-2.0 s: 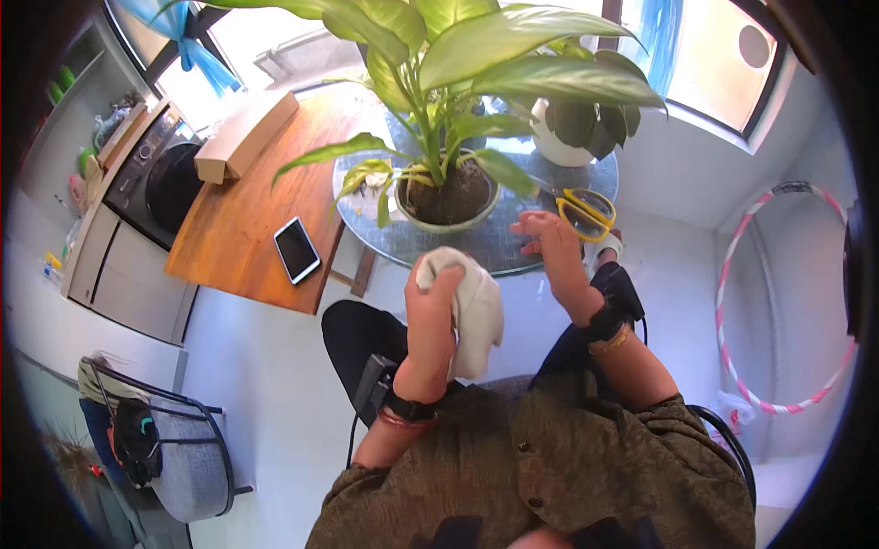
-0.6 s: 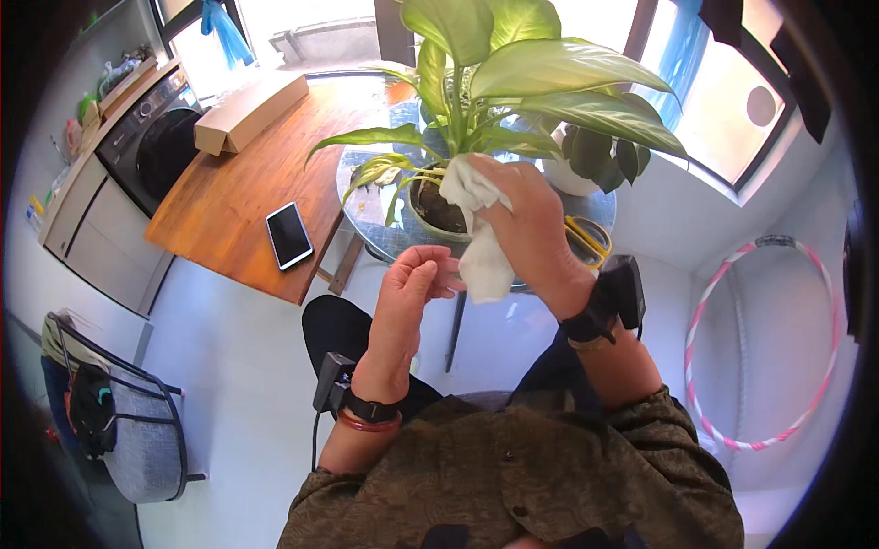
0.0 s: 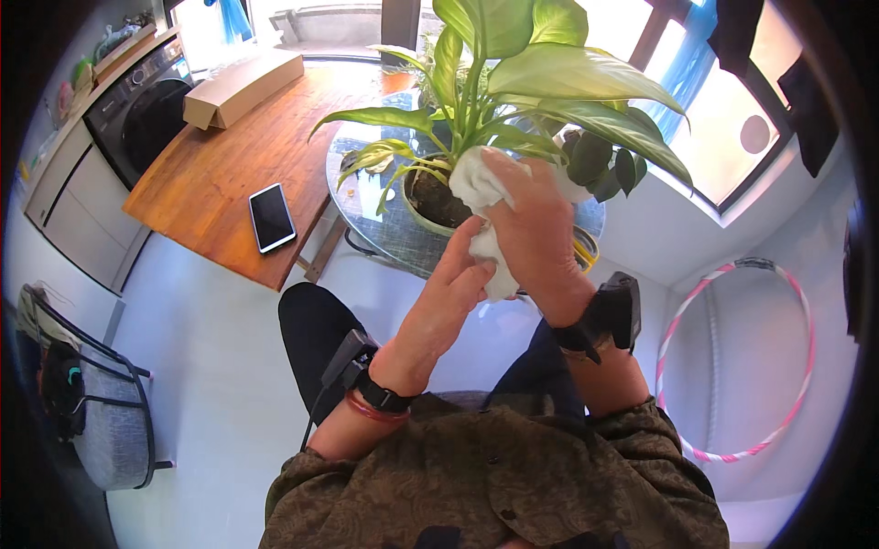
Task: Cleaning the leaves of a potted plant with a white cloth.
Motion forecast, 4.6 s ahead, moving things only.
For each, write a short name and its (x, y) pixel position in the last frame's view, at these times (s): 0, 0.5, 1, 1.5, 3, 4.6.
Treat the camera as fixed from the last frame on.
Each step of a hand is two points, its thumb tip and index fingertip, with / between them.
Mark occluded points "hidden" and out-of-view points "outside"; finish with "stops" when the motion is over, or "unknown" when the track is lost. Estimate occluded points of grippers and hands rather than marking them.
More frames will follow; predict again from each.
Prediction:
white cloth: (483, 213) (487, 235) (477, 279) (457, 287) (510, 162) (462, 178)
left hand: (488, 260)/(484, 224) (465, 227)/(517, 218) (454, 251)/(482, 237) (448, 262)/(472, 246) (443, 160)/(446, 160) (442, 167)/(440, 162)
right hand: (499, 206)/(492, 158) (505, 253)/(506, 193) (472, 336)/(468, 255) (456, 321)/(444, 282) (510, 178)/(535, 130) (467, 210)/(466, 160)

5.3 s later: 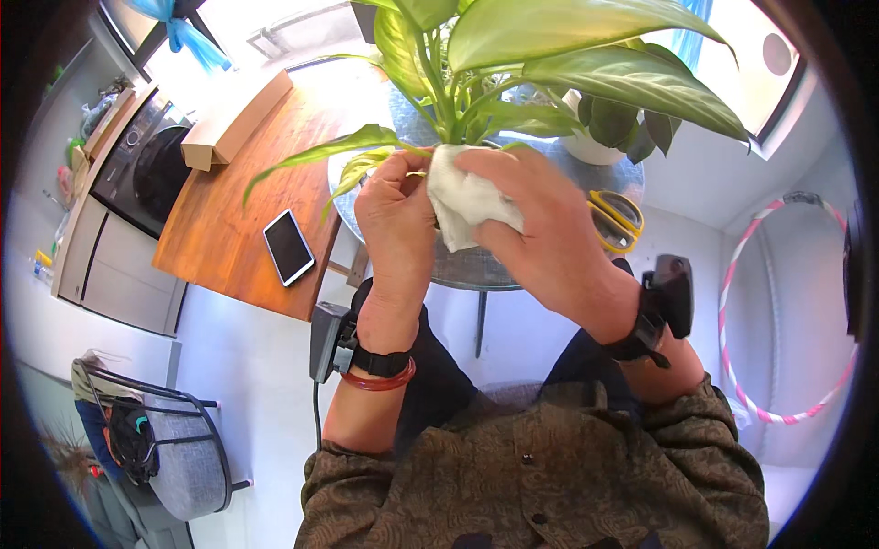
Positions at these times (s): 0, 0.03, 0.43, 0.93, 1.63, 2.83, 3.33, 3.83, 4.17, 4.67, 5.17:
white cloth: (467, 198) (467, 198) (487, 244) (478, 284) (480, 288) (504, 201) (503, 194) (599, 249) (575, 270) (546, 205) (535, 283)
potted plant with large variegated leaves: (453, 133) (453, 133) (453, 133) (453, 133) (453, 133) (453, 133) (453, 133) (453, 133) (453, 133) (461, 149) (463, 148)
left hand: (437, 169)/(438, 163) (436, 170)/(438, 164) (436, 229)/(437, 206) (436, 261)/(431, 250) (455, 263)/(452, 244) (429, 182)/(422, 165) (431, 179)/(429, 168) (400, 238)/(409, 234) (398, 233)/(406, 211) (371, 218)/(411, 188) (357, 176)/(408, 163)
right hand: (489, 219)/(472, 164) (488, 218)/(472, 165) (491, 264)/(490, 200) (474, 309)/(481, 236) (481, 309)/(479, 222) (496, 182)/(484, 139) (503, 181)/(486, 139) (613, 244)/(590, 176) (594, 256)/(579, 210) (566, 180)/(557, 156) (571, 237)/(570, 192)

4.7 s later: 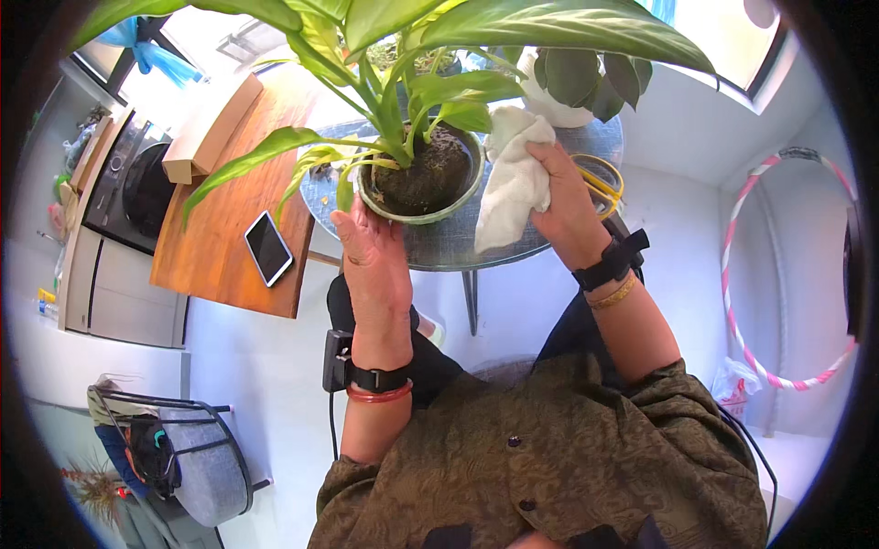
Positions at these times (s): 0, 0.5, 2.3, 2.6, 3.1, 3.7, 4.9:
white cloth: (514, 176) (502, 261) (493, 201) (454, 175) (460, 200) (454, 195) (530, 235)
left hand: (328, 213)/(372, 175) (311, 172)/(367, 151) (369, 165)/(389, 115) (367, 164)/(378, 114) (371, 167)/(376, 115) (366, 168)/(375, 118) (387, 188)/(409, 168)
right hand: (531, 148)/(521, 123) (537, 208)/(532, 160) (490, 200)/(484, 129) (453, 172)/(449, 113) (445, 179)/(434, 133) (443, 173)/(439, 125) (520, 225)/(499, 177)

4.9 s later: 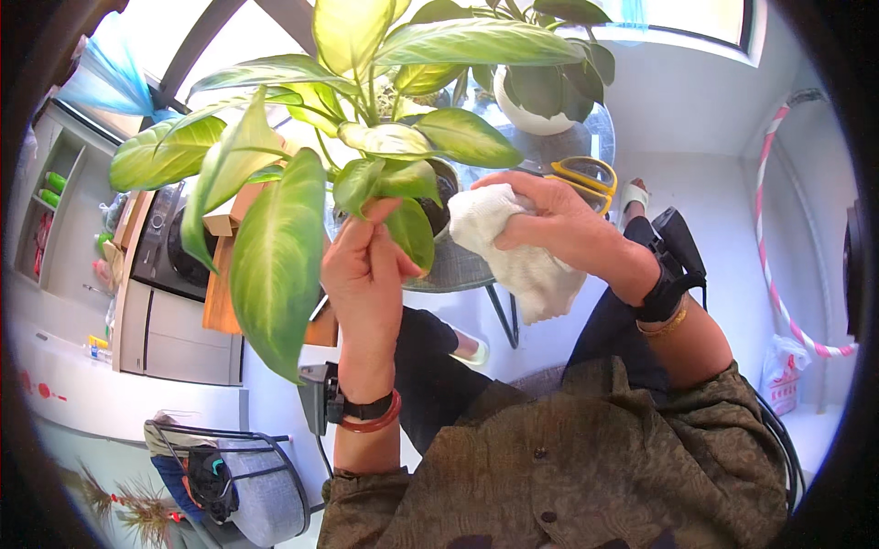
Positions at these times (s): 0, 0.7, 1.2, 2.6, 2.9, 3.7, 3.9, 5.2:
white cloth: (512, 247) (532, 273) (537, 280) (500, 248) (485, 237) (404, 206) (399, 209) (443, 237)
potted plant with large variegated leaves: (387, 154) (391, 170) (387, 168) (369, 172) stops
left hand: (378, 228)/(396, 207) (389, 248)/(375, 226) (380, 233)/(371, 213) (329, 296)/(330, 283) (458, 303)/(460, 267) (283, 223)/(228, 137) (289, 220)/(235, 143) (295, 233)/(232, 178)
right hand: (499, 240)/(477, 199) (530, 256)/(508, 224) (532, 260)/(514, 232) (492, 243)/(471, 196) (488, 233)/(466, 185) (413, 211)/(389, 152) (404, 214)/(389, 163) (435, 225)/(418, 177)

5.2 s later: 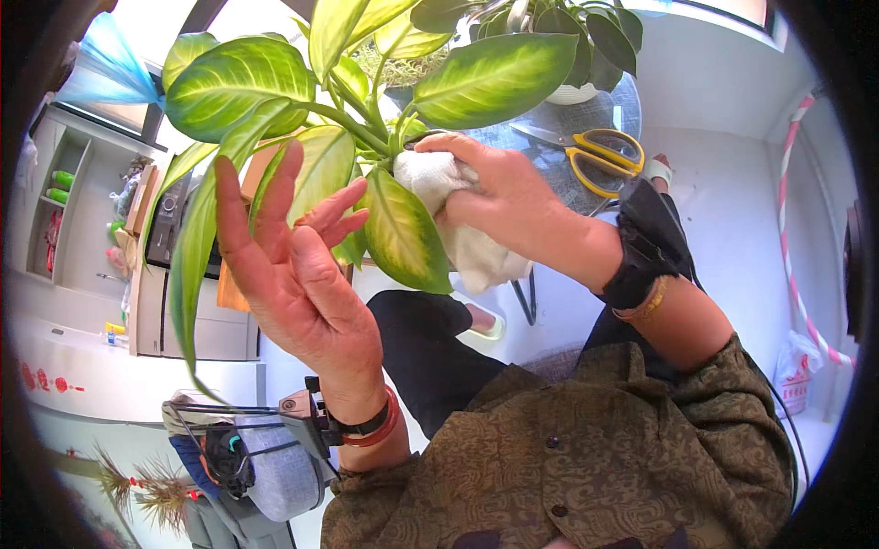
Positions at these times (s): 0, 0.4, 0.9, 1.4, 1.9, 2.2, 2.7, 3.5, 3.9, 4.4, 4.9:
white cloth: (457, 215) (468, 223) (475, 217) (520, 221) (491, 216) (452, 210) (451, 214) (519, 294) (541, 268) (528, 246) (451, 249)
potted plant with large variegated leaves: (379, 147) (379, 147) (379, 147) (379, 147) (379, 147) (379, 147) (383, 152) (400, 157) (400, 156) (334, 172) (334, 172)
left hand: (284, 223)/(219, 165) (283, 227)/(223, 174) (308, 227)/(249, 176) (381, 292)/(389, 269) (409, 246)/(394, 217) (403, 228)/(389, 205) (382, 220)/(389, 201) (373, 205)/(389, 190) (368, 208)/(384, 196) (413, 232)/(438, 242) (370, 202)/(343, 148)
right hand: (449, 202)/(430, 150) (460, 206)/(438, 159) (475, 211)/(456, 160) (511, 205)/(499, 162) (484, 204)/(466, 155) (445, 198)/(427, 144) (447, 202)/(427, 155) (501, 276)/(469, 218) (547, 277)/(499, 204) (517, 233)/(485, 164) (455, 269)/(416, 181)

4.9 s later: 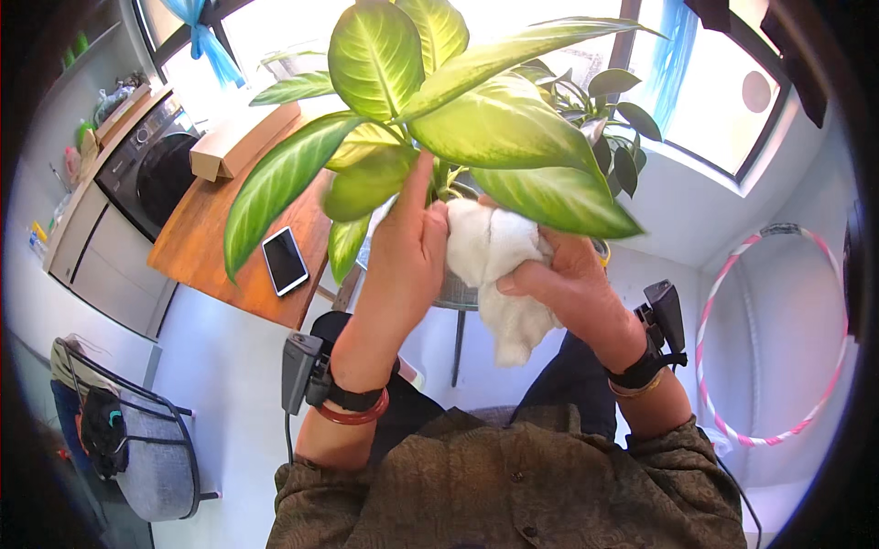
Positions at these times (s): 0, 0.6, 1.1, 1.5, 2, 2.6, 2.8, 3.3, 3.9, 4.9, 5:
white cloth: (500, 268) (478, 240) (461, 207) (465, 207) (472, 217) (481, 240) (507, 258) (526, 234) (526, 237) (513, 246) (521, 244)
left hand: (431, 209)/(423, 154) (420, 175)/(425, 136) (410, 165)/(399, 113) (416, 164)/(406, 110) (422, 170)/(409, 115) (422, 179)/(412, 131) (418, 186)/(411, 139) (417, 205)/(439, 171) (415, 225)/(441, 214) (416, 265)/(424, 286) (414, 264)/(426, 281)
right hand: (500, 283)/(487, 207) (476, 239)/(475, 179) (468, 193)/(468, 124) (476, 187)/(478, 137) (472, 194)/(476, 155) (473, 212)/(474, 173) (510, 233)/(507, 198) (546, 216)/(537, 183) (545, 215)/(544, 174) (582, 198)/(556, 167) (587, 193)/(560, 164)

